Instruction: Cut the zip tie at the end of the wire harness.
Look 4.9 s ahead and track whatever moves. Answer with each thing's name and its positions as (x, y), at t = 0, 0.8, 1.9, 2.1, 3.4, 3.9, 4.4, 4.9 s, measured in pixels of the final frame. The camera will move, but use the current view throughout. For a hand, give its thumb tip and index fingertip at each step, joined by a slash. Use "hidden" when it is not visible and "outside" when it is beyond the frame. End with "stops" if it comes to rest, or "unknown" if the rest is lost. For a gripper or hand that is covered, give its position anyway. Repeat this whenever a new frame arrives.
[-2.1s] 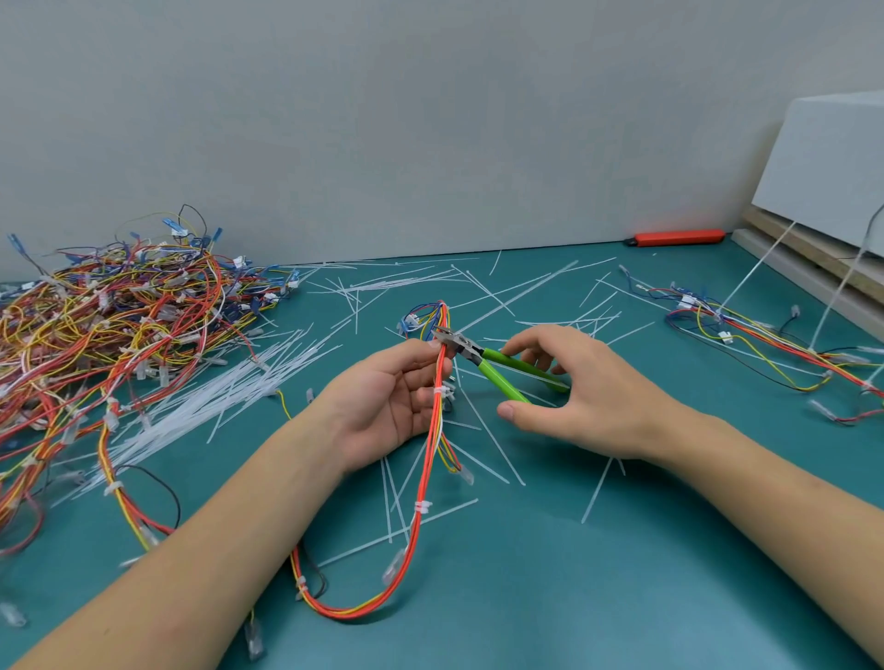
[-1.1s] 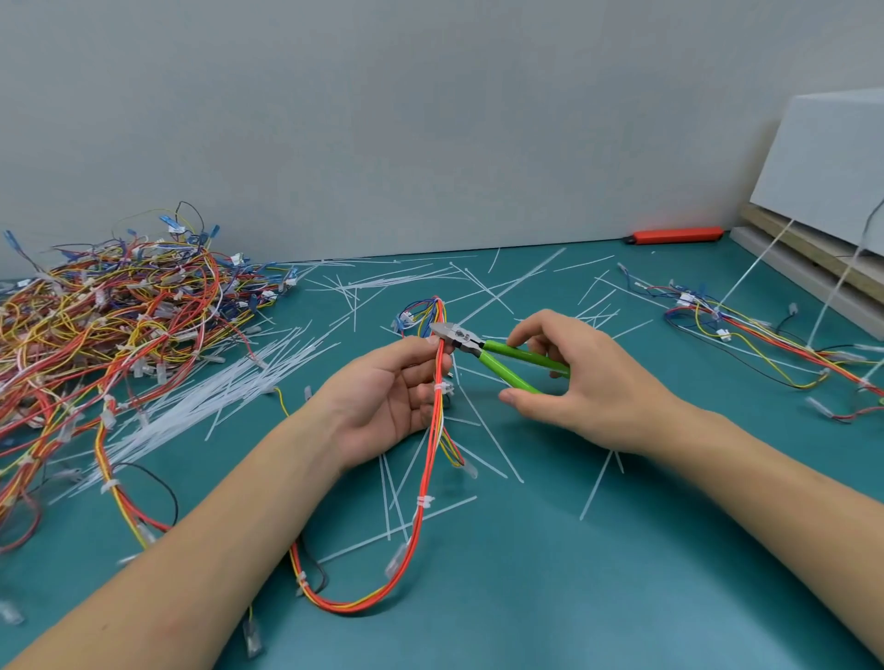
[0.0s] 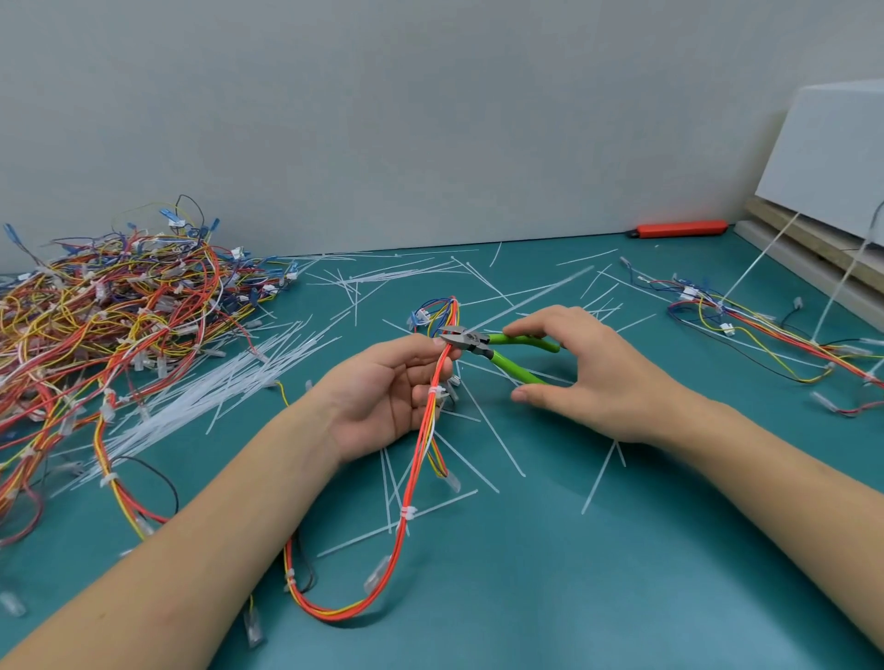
red and yellow wire harness: (414, 470) (409, 473) (431, 468) (432, 468) (410, 470) (408, 477) (429, 465) (436, 467)
right hand: (514, 395)/(504, 336) (518, 396)/(506, 338) (507, 398)/(510, 348) (505, 402)/(503, 352) (508, 399)/(500, 341) (521, 386)/(511, 336) (504, 391)/(506, 356) (501, 395)/(509, 361)

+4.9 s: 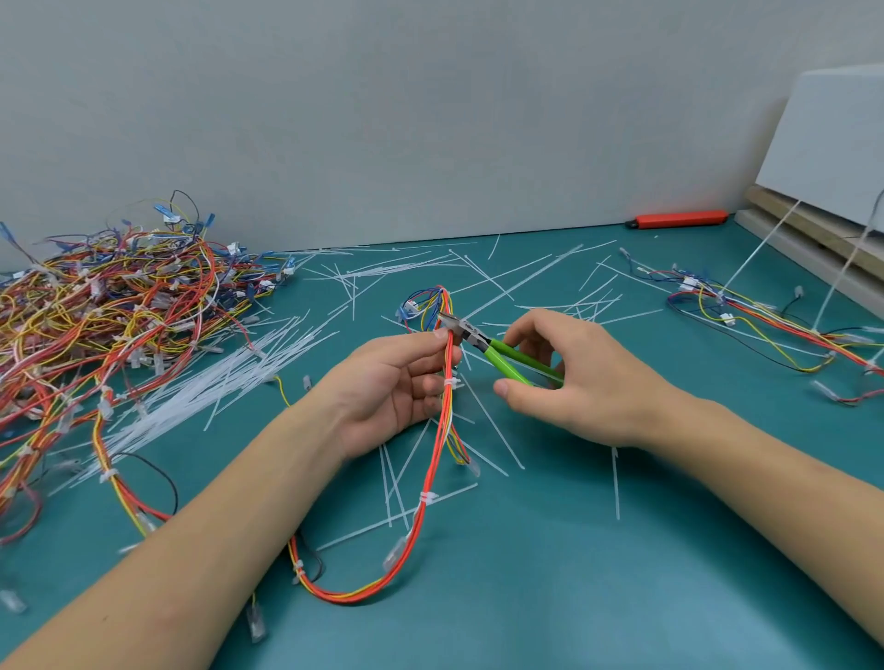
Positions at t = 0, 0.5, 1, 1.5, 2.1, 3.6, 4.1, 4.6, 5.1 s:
red and yellow wire harness: (435, 461) (416, 465) (412, 470) (408, 473) (437, 465) (417, 468) (417, 471) (399, 463) (404, 460)
right hand: (500, 388)/(507, 354) (504, 396)/(499, 336) (507, 390)/(503, 340) (510, 391)/(507, 342) (492, 394)/(509, 359) (494, 401)/(502, 346) (516, 420)/(509, 336) (512, 393)/(517, 367) (505, 400)/(504, 349)

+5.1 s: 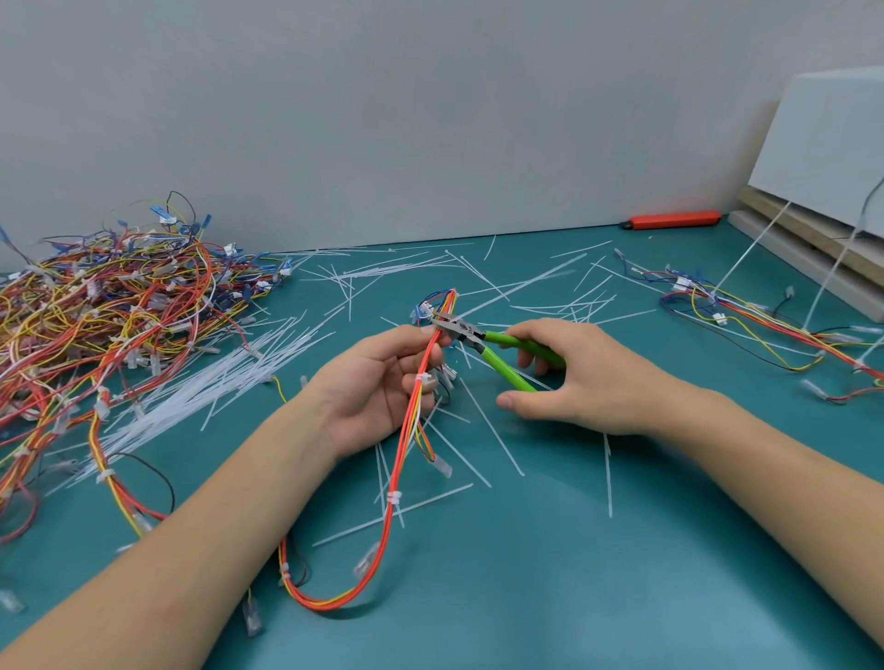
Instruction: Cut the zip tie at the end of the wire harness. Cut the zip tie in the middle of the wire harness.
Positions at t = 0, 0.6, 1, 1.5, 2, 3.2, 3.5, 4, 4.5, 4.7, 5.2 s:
red and yellow wire harness: (399, 459) (410, 447) (417, 468) (417, 451) (425, 478) (425, 474) (434, 481) stops
green-handled cutters: (496, 349) (544, 297) (540, 280) (526, 280) (490, 332) (505, 332) (498, 338) stops
left hand: (441, 337)/(456, 346) (435, 326)/(458, 331) (460, 343)/(464, 358) (462, 313)/(455, 298) (457, 305)/(456, 337) (435, 321)/(455, 327) (444, 332)/(462, 337) stops
right hand: (499, 399)/(498, 349) (533, 329)/(520, 317) (533, 310)/(505, 319) (518, 315)/(495, 308) (479, 371)/(464, 328) (512, 373)/(510, 340) (505, 383)/(501, 345) (509, 376)/(507, 360) (501, 383)/(507, 358) stops

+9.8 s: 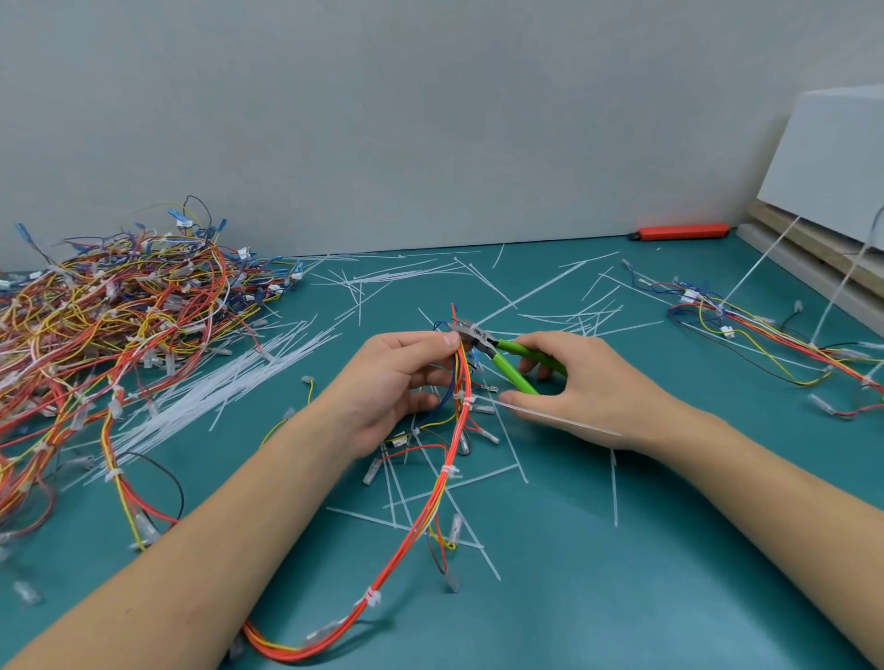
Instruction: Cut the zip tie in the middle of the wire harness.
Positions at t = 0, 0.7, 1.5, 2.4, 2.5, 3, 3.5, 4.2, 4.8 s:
right hand: (500, 398)/(504, 360) (500, 398)/(503, 360) (506, 391)/(521, 378) (497, 393)/(507, 374) (496, 396)/(502, 367) (503, 396)/(507, 368) (508, 388)/(518, 375) (508, 389)/(508, 343) (510, 389)/(505, 347)

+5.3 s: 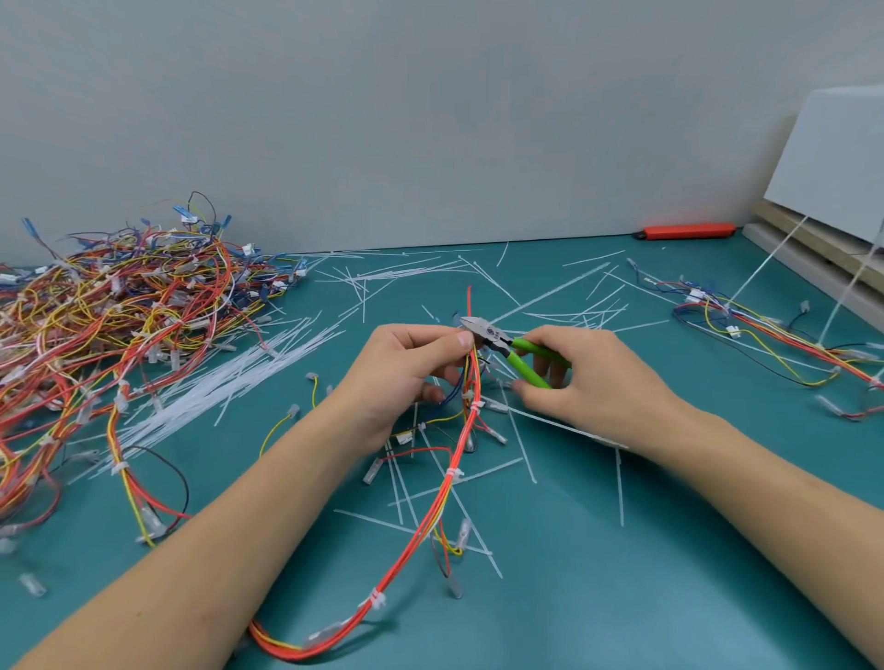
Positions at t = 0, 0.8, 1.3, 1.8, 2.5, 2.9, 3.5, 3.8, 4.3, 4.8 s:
right hand: (512, 386)/(519, 365) (506, 386)/(512, 336) (501, 392)/(512, 359) (508, 391)/(510, 352) (508, 390)/(510, 356) (506, 394)/(507, 357) (504, 390)/(510, 367) (504, 390)/(511, 365) (504, 395)/(512, 370) (521, 431)/(524, 356)

